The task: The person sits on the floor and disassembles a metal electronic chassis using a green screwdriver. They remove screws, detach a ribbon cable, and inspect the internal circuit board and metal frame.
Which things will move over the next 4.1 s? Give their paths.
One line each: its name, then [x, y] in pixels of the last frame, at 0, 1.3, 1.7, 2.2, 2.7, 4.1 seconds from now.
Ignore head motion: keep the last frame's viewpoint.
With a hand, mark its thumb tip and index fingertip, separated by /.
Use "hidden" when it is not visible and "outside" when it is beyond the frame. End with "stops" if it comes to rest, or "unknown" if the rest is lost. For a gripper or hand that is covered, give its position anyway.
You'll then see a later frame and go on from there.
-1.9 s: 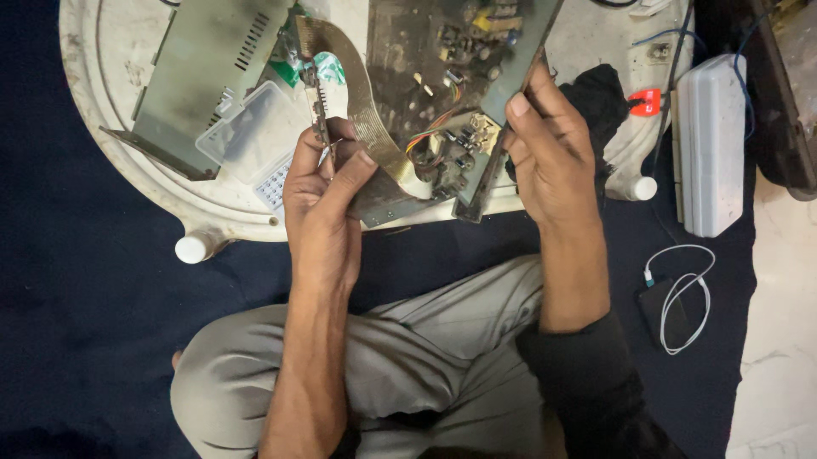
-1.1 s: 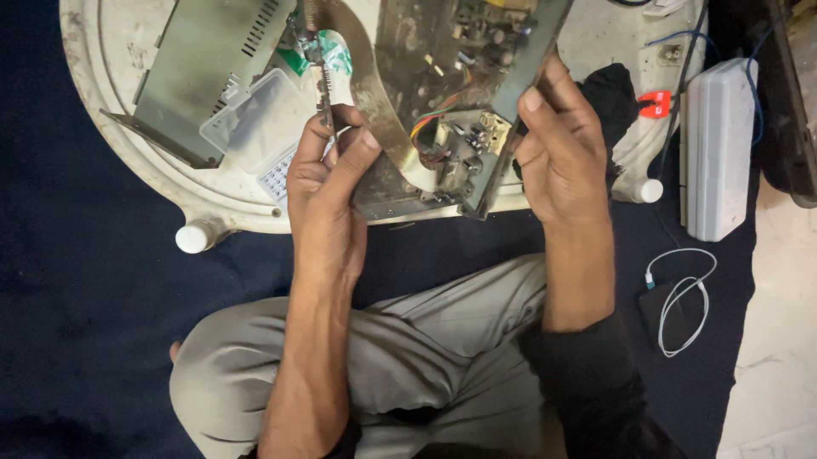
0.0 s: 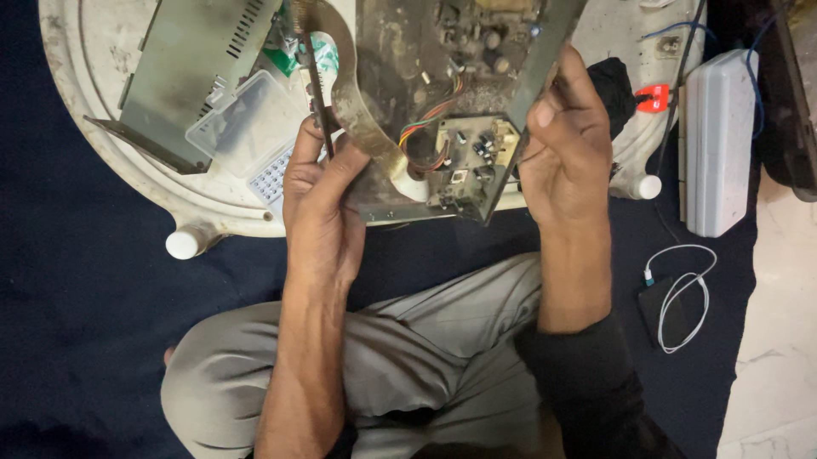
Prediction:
metal chassis with circuit boards: [444, 96] [444, 90] [447, 95] [443, 89] [439, 93] [432, 109]
right hand: [541, 109]/[537, 45] [525, 123]/[530, 51] [530, 115]/[534, 41] [491, 113]/[514, 58] [486, 111]/[491, 61] [493, 92]/[498, 45]

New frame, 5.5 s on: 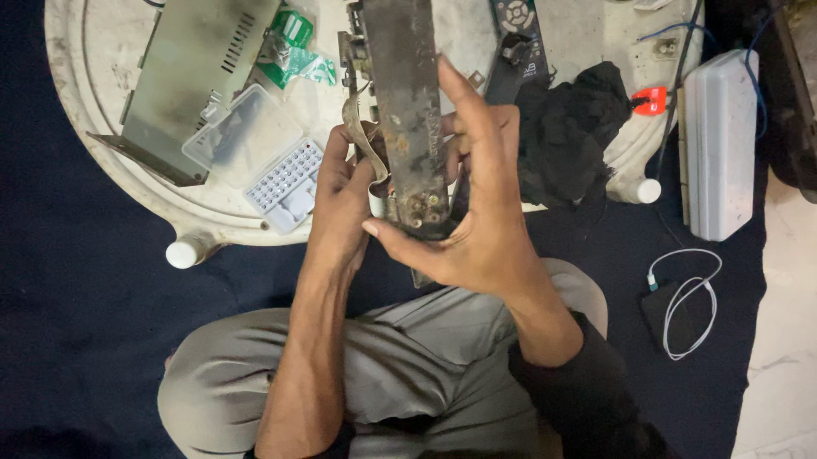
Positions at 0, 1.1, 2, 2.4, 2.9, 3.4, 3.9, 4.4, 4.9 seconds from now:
metal chassis with circuit boards: [406, 112] [351, 108] [369, 94] [369, 91] [373, 100] [373, 80] [349, 78] [319, 89] [311, 85]
narrow circuit board strip: [350, 83] [272, 68] [256, 87] [255, 87] [279, 103] [287, 145] [274, 172] stops
left hand: [379, 151]/[379, 126] [338, 138]/[320, 109] [306, 137]/[300, 106] [313, 138]/[305, 101] [307, 149]/[316, 105] [304, 142]/[234, 121] [338, 134]/[350, 104] [332, 130]/[355, 129] [321, 109]/[336, 120]
right hand: [369, 227]/[454, 79] [382, 231]/[408, 110] [465, 122]/[439, 69] [467, 116]/[433, 69] [472, 127]/[436, 73] [456, 140]/[461, 54] [394, 170]/[406, 95] [401, 165]/[409, 85] [405, 169]/[452, 141]

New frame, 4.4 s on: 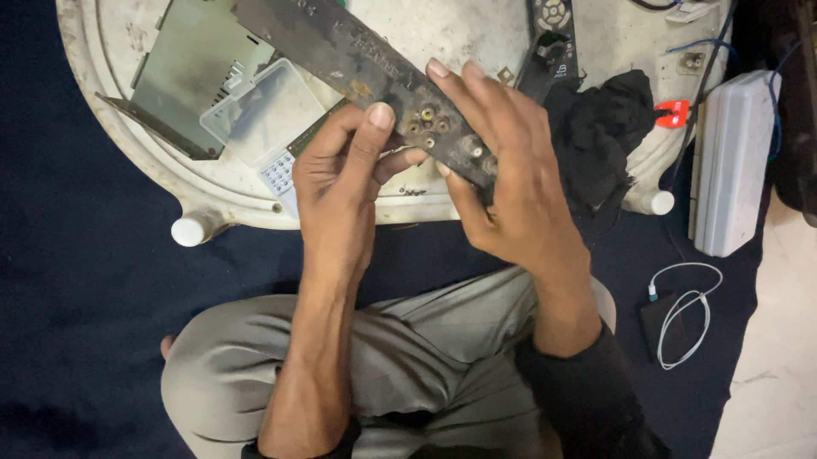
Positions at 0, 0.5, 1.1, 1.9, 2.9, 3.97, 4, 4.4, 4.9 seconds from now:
metal chassis with circuit boards: [370, 74] [353, 67] [358, 68] [373, 73] stops
green screwdriver: hidden hidden hidden hidden [539, 114] [512, 126] stops
left hand: [377, 118]/[399, 120] [361, 94]/[374, 108] [368, 96]/[372, 110] [384, 101]/[385, 107] [395, 104]/[392, 100] stops
right hand: [444, 161]/[476, 79] [437, 165]/[491, 140] [382, 206]/[381, 195] [373, 213]/[372, 199] [542, 126]/[560, 99] [512, 137]/[538, 111] [512, 137]/[539, 111] [513, 136]/[543, 107] [512, 132]/[552, 97]

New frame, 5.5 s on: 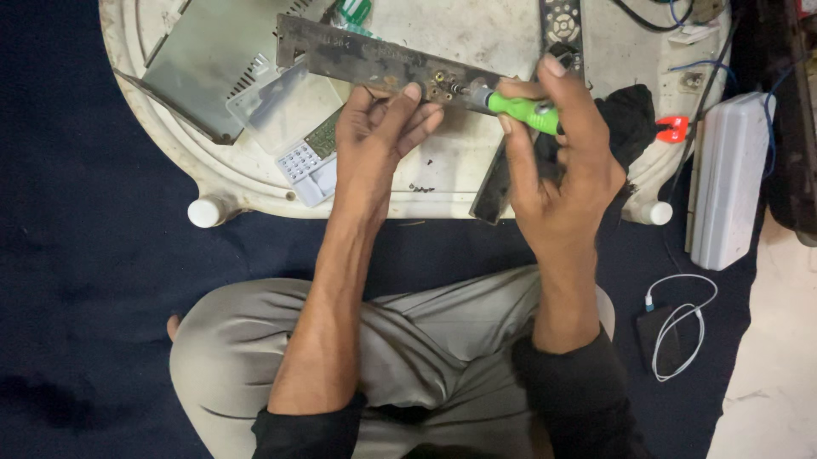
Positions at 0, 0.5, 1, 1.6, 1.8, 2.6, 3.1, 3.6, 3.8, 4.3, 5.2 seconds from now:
metal chassis with circuit boards: [392, 66] [393, 65] [392, 64] [390, 69] [390, 68] [393, 38] [426, 56] [426, 66] [428, 67] [376, 56] [418, 64]
green screwdriver: [511, 106] [515, 102] [508, 97] [491, 104] [489, 105] [512, 80] [536, 96] [529, 60] [528, 57] [505, 35] [468, 96]
left hand: [411, 93]/[410, 86] [412, 92]/[411, 84] [411, 92]/[409, 86] [409, 91]/[409, 89] [411, 91]/[409, 88] [404, 85]/[408, 68] [425, 84]/[439, 92] [415, 82]/[434, 95] [406, 101]/[397, 119] [506, 64]/[502, 20] [472, 111]/[479, 71]
right hand: [508, 112]/[554, 71] [513, 109]/[562, 61] [502, 109]/[541, 70] [500, 117]/[512, 106] [497, 117]/[504, 110] [470, 75]/[475, 33] [484, 79]/[489, 54] [485, 78]/[474, 68] [483, 79]/[474, 74] [479, 102]/[486, 77] [465, 122]/[486, 76]

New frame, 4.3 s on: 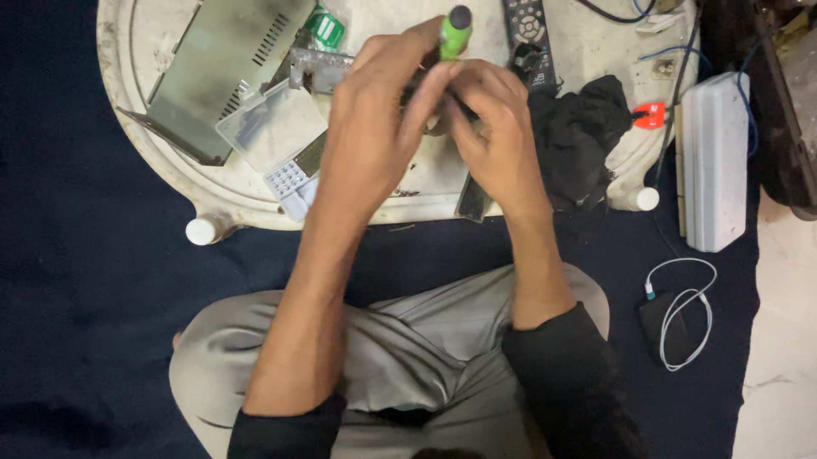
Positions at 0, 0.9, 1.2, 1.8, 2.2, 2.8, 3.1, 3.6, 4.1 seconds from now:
metal chassis with circuit boards: [342, 73] [381, 75] [386, 70] [384, 72] [384, 72] [381, 72] [382, 71] [380, 75] [371, 74]
green screwdriver: [451, 41] [416, 98] [418, 103] [429, 95] [427, 100] [424, 98] [430, 101] [435, 98] [454, 92]
left hand: [447, 65]/[438, 27] [423, 110]/[421, 74] [427, 111]/[423, 73] [431, 110]/[430, 74] [431, 109]/[429, 74] [428, 109]/[432, 72] [429, 112]/[435, 69] [430, 113]/[436, 71] [445, 106]/[439, 74]
right hand: [443, 104]/[445, 80] [432, 124]/[443, 80] [432, 118]/[442, 78] [432, 125]/[445, 80] [429, 123]/[446, 81] [426, 123]/[443, 81] [430, 124]/[438, 82] [432, 127]/[441, 81] [433, 132]/[442, 81]

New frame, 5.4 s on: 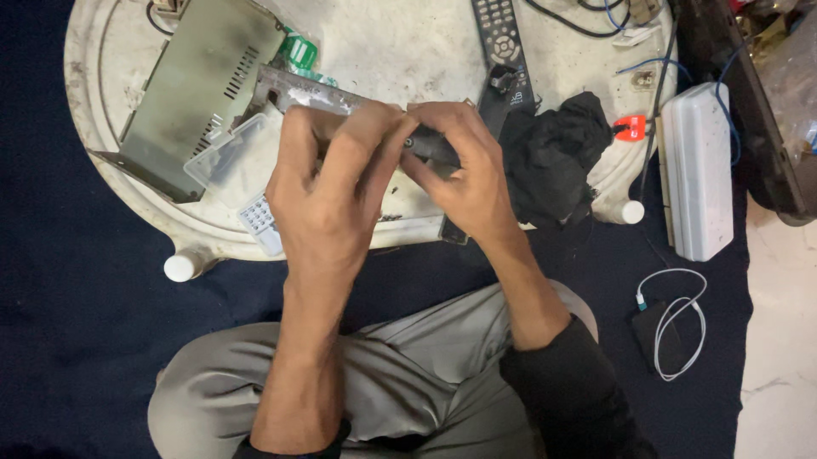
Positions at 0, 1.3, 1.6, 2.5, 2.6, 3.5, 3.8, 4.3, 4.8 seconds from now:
green screwdriver: hidden hidden [389, 142] [388, 143] [387, 143] [277, 130] [280, 184] [392, 153] [297, 244]
left hand: [412, 130]/[389, 100] [413, 153]/[405, 106] [411, 155]/[381, 112] [399, 145]/[370, 107] [414, 150]/[383, 100] [282, 108]/[271, 112] [227, 110]/[264, 101] [401, 152]/[399, 126] [395, 159]/[390, 138]
right hand: [403, 159]/[412, 116] [404, 161]/[428, 105] [403, 157]/[428, 107] [396, 158]/[423, 108] [398, 159]/[423, 108] [399, 155]/[414, 119] [399, 155]/[410, 115] [407, 161]/[419, 112] [406, 162]/[414, 119]

